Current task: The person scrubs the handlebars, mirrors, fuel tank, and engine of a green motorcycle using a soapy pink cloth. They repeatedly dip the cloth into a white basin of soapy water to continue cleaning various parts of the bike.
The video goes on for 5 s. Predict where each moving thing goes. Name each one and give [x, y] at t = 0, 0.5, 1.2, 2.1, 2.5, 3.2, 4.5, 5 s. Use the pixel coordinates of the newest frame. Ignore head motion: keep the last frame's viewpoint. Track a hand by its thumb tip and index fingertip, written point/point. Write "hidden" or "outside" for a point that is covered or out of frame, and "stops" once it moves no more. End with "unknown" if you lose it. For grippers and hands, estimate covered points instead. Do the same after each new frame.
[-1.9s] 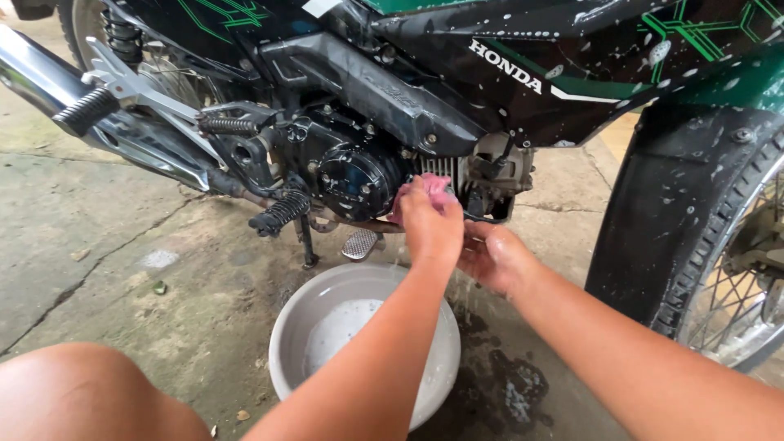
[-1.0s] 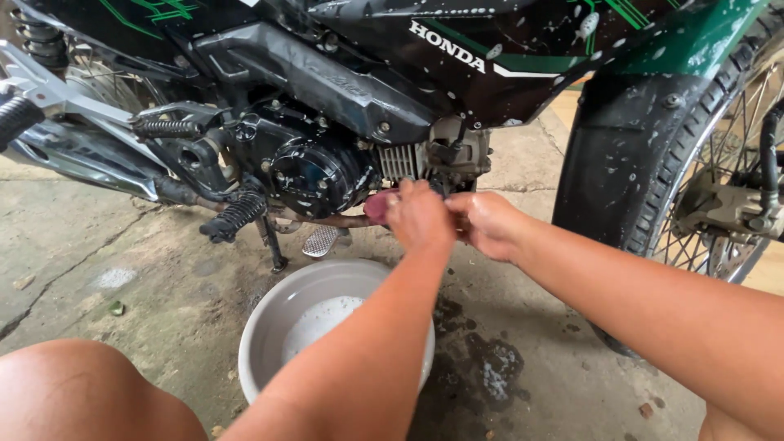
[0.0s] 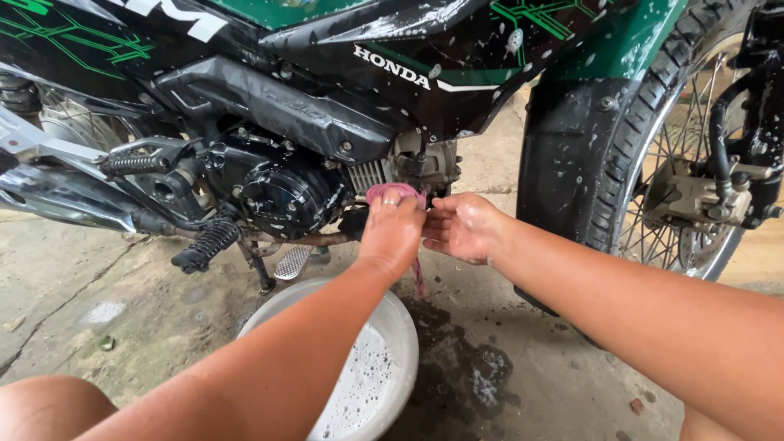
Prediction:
pink cloth: [394, 196] [395, 220] [392, 227] [375, 249] [379, 224] [388, 239] [436, 221] [443, 212]
left hand: [411, 226]/[415, 225] [384, 220]/[387, 204] [390, 227]/[384, 227] [368, 246]/[372, 250] [384, 220]/[383, 227] [369, 232]/[377, 235] [406, 247]/[393, 196] [410, 247]/[394, 192]
right hand: [435, 203]/[418, 212] [431, 214]/[419, 224] [417, 231]/[405, 235] [400, 249]/[383, 255] [406, 249]/[394, 255] [408, 253]/[395, 252] [439, 214]/[435, 213] [454, 194]/[443, 198]

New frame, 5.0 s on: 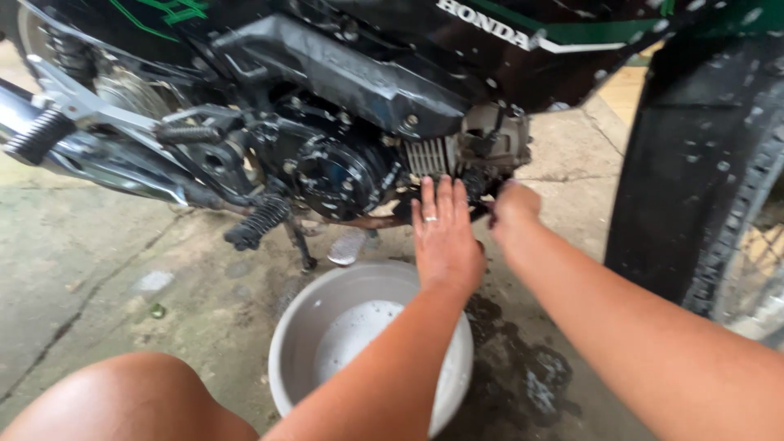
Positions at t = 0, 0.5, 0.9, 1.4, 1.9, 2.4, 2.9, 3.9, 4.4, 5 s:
pink cloth: [500, 202] [508, 189] [507, 198] [517, 189] [516, 194] [511, 211] [513, 212] [513, 208] [515, 216] [524, 194]
right hand: [514, 182]/[500, 187] [511, 184]/[503, 188] [513, 187]/[506, 189] [522, 174]/[516, 175] [523, 173]/[517, 175] [521, 200]/[517, 203] [515, 191]/[504, 180] [516, 180]/[500, 173] [530, 213]/[526, 207] [528, 167]/[523, 161]

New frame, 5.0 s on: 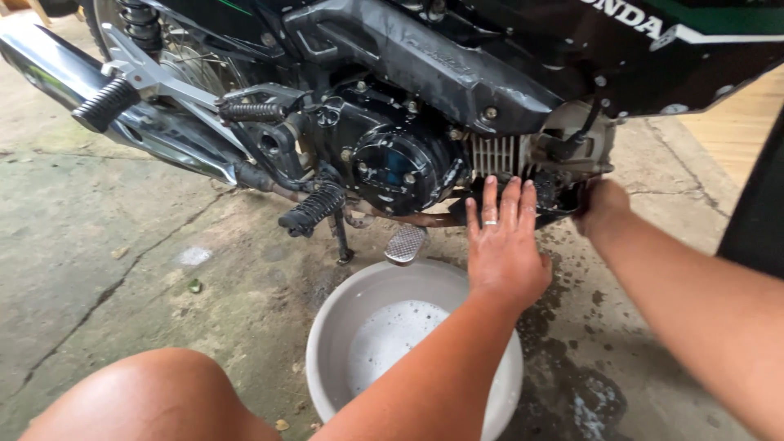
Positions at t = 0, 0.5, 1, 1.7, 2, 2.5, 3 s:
pink cloth: [586, 206] [571, 230] [589, 204] [554, 243] [555, 279] [475, 326] [416, 344]
left hand: [538, 257]/[524, 182] [540, 255]/[524, 182] [543, 261]/[524, 183] [540, 258]/[524, 183] [538, 257]/[521, 188] [467, 303]/[478, 336] [367, 332]/[363, 332]
right hand: [594, 177]/[588, 170] [591, 222]/[589, 220] [595, 164]/[584, 164] [556, 229]/[532, 223] [567, 253]/[541, 246] [485, 286]/[472, 287] [442, 372]/[443, 376]

